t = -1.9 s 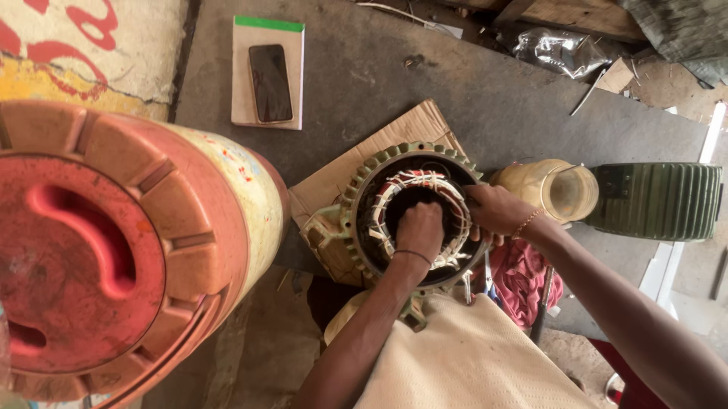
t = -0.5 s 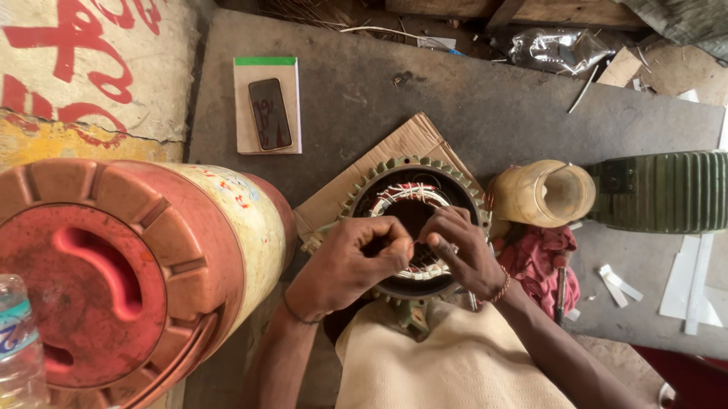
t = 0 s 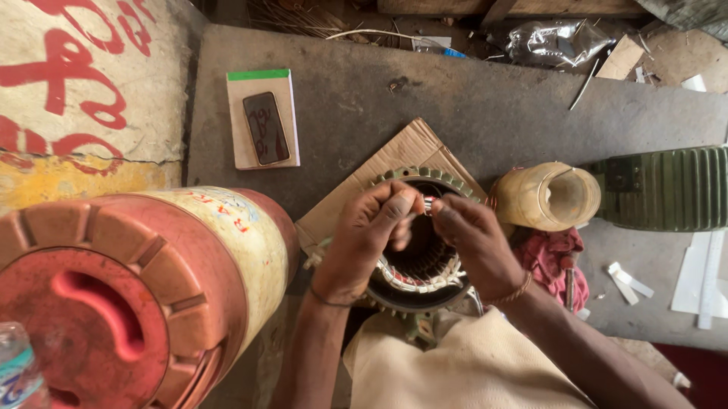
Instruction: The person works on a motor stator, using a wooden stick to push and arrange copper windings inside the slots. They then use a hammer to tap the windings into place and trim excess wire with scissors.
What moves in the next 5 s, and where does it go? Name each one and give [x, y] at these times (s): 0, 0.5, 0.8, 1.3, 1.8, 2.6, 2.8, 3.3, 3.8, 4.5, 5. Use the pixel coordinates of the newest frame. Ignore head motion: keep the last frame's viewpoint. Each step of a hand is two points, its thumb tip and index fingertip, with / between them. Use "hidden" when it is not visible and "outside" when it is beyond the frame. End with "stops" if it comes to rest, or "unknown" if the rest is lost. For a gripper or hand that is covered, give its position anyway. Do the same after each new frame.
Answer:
white lacing string with red wire needle: [427, 204] [424, 235] [425, 236] [425, 240] [427, 238] [428, 238] [427, 240] [431, 243] [433, 236] [430, 235] [427, 239]
left hand: [404, 199]/[414, 214] [437, 232]/[435, 194] [399, 234]/[415, 243] [408, 255]/[421, 255] [407, 251]/[420, 253] [419, 260]/[428, 258] [420, 263]/[429, 261] [419, 257]/[425, 262] [426, 255]/[431, 253] [417, 256]/[423, 266] [422, 266]/[419, 284]
right hand: [441, 205]/[440, 228] [429, 211]/[426, 206] [463, 176]/[456, 165] [448, 203]/[433, 194] [472, 211]/[478, 208] [465, 170]/[466, 178] [467, 173]/[469, 187] [456, 233]/[446, 208] [462, 201]/[459, 192] [482, 181]/[472, 185] [466, 170]/[460, 179]

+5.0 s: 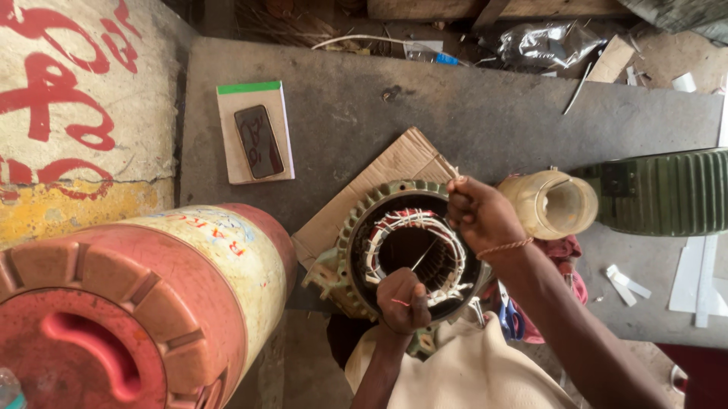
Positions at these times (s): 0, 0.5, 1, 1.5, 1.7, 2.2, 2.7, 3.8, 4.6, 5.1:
white lacing string with red wire needle: [424, 252] [427, 249] [407, 243] [387, 237] [380, 234] [405, 217] [421, 213] [428, 231] [431, 243] [445, 224]
left hand: [420, 282]/[417, 298] [416, 273]/[415, 291] [424, 230]/[428, 232] [401, 235]/[402, 222] [394, 231]/[390, 217] [398, 219]/[391, 223] [404, 212]/[401, 221] [437, 230]/[437, 222] [426, 245]/[431, 246] [417, 252]/[420, 250]
right hand: [461, 181]/[455, 191] [459, 187]/[449, 195] [448, 205]/[442, 193] [410, 244]/[394, 236] [400, 236]/[384, 227] [430, 248]/[420, 233] [450, 191]/[442, 180] [444, 247]/[429, 217] [524, 196]/[519, 206] [529, 131]/[514, 140]

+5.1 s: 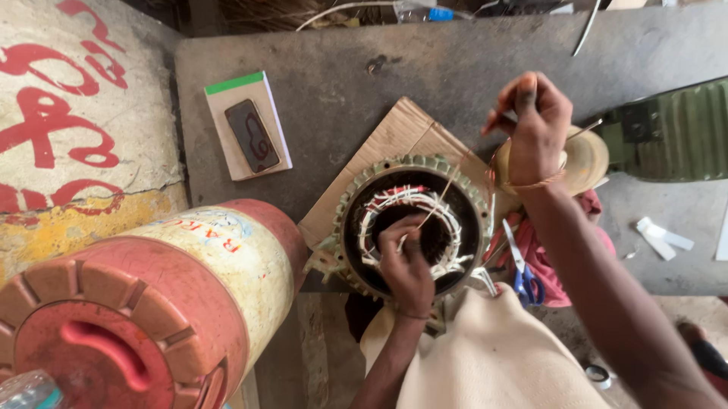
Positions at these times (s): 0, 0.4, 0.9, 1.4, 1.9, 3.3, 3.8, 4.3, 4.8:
white lacing string with red wire needle: [438, 199] [448, 191] [443, 174] [447, 176] [436, 166] [441, 197] [447, 207] [441, 211] [431, 209]
left hand: [412, 231]/[415, 229] [428, 205]/[434, 211] [434, 226]/[436, 230] [458, 176]/[436, 164] [450, 170]/[444, 160] [480, 125]/[455, 142] [512, 157]/[499, 161] [506, 138]/[497, 143] [423, 171]/[411, 186]
right hand: [522, 83]/[506, 96] [480, 75]/[462, 90] [441, 66]/[438, 85] [509, 147]/[514, 134] [417, 218]/[429, 194] [477, 192]/[467, 199] [462, 213]/[454, 219] [453, 226]/[444, 228] [472, 228]/[464, 227]

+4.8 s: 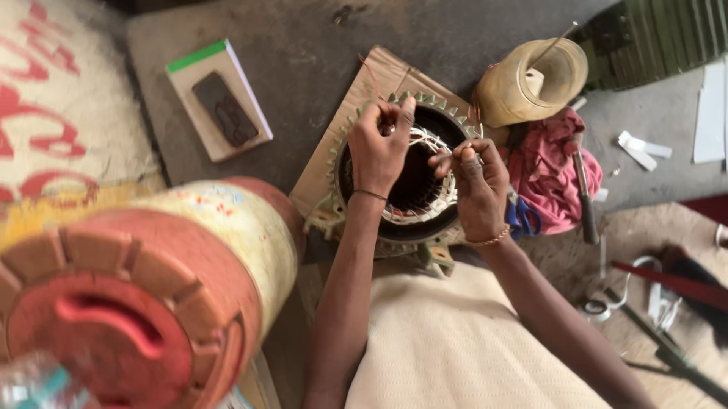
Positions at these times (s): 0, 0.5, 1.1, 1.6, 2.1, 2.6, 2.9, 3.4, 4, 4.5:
white lacing string with red wire needle: [423, 139] [416, 147] [420, 145] [397, 143] [410, 145] [405, 150] [403, 152] [413, 143] [395, 149] [400, 147]
left hand: [409, 99]/[399, 121] [412, 148]/[406, 153] [430, 156]/[422, 161] [399, 155]/[402, 142] [414, 144]/[416, 144] [410, 150]/[413, 152] [415, 145]/[418, 145] [415, 152]/[405, 164] [406, 142]/[423, 163] [418, 155]/[415, 155]
right hand: [467, 148]/[458, 151] [452, 157]/[445, 156] [437, 123]/[436, 133] [406, 127]/[410, 117] [437, 126]/[437, 107] [434, 132]/[429, 117] [425, 154]/[414, 136] [438, 112]/[426, 105] [438, 167]/[424, 159] [512, 212]/[518, 182]

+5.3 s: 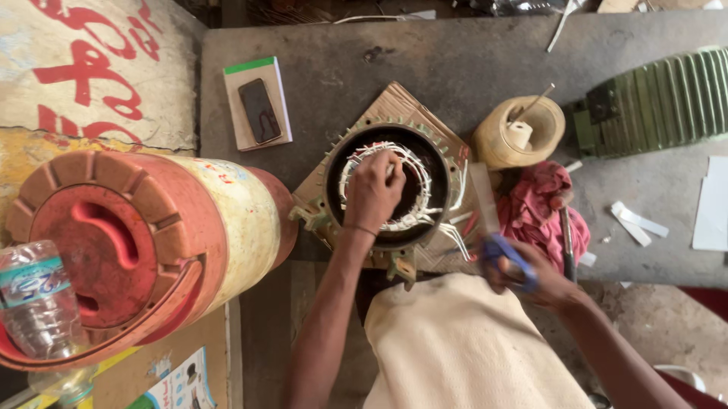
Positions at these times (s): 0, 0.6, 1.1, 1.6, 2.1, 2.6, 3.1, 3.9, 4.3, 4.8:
blue-handled scissors: [498, 241] [436, 194] [474, 214] [619, 235] [534, 226] stops
red-tipped hammer: [565, 233] [565, 233] [565, 233] [565, 233] [560, 233] [538, 240] [566, 224] [437, 200] [446, 188] [437, 225]
white lacing string with red wire needle: [397, 161] [391, 162] [308, 100] [318, 84] [327, 98] stops
left hand: [400, 165]/[394, 168] [398, 161]/[390, 164] [322, 101]/[321, 98] [328, 78]/[305, 62] [378, 149]/[351, 124] [409, 147]/[372, 112] [406, 148]/[376, 111] [354, 156]/[342, 141] stops
right hand: [502, 264]/[476, 254] [450, 191]/[403, 214] [445, 243]/[457, 211] [611, 236]/[644, 226] [545, 225]/[577, 220] [528, 231]/[557, 225] [566, 229]/[575, 239] [481, 210]/[478, 199] [501, 194]/[496, 180] [495, 242]/[502, 246]

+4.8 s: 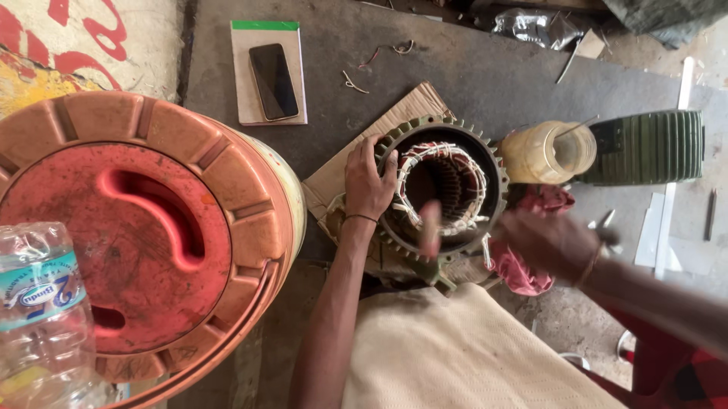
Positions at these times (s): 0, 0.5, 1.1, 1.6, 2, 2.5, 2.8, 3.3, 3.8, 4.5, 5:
red-tipped hammer: [469, 232] [491, 199] [505, 179] [458, 256] [462, 270] [475, 223] [469, 252] [475, 208] [484, 184] [484, 188] [526, 190]
left hand: [394, 154]/[382, 138] [430, 158]/[410, 122] [437, 156]/[421, 112] [432, 155]/[421, 114] [426, 146]/[418, 113] [399, 121]/[404, 115] [400, 120]/[404, 116] [399, 120]/[403, 116] [407, 122]/[405, 115] [442, 156]/[441, 148] [438, 153]/[433, 126]
right hand: [514, 251]/[517, 256] [501, 221]/[508, 220] [503, 213]/[506, 226] [494, 256]/[498, 259] [495, 258]/[499, 254] [493, 221]/[503, 219] [501, 229]/[506, 228] [497, 217]/[500, 207] [519, 195]/[526, 189] [491, 217]/[487, 222] [511, 219]/[503, 225]

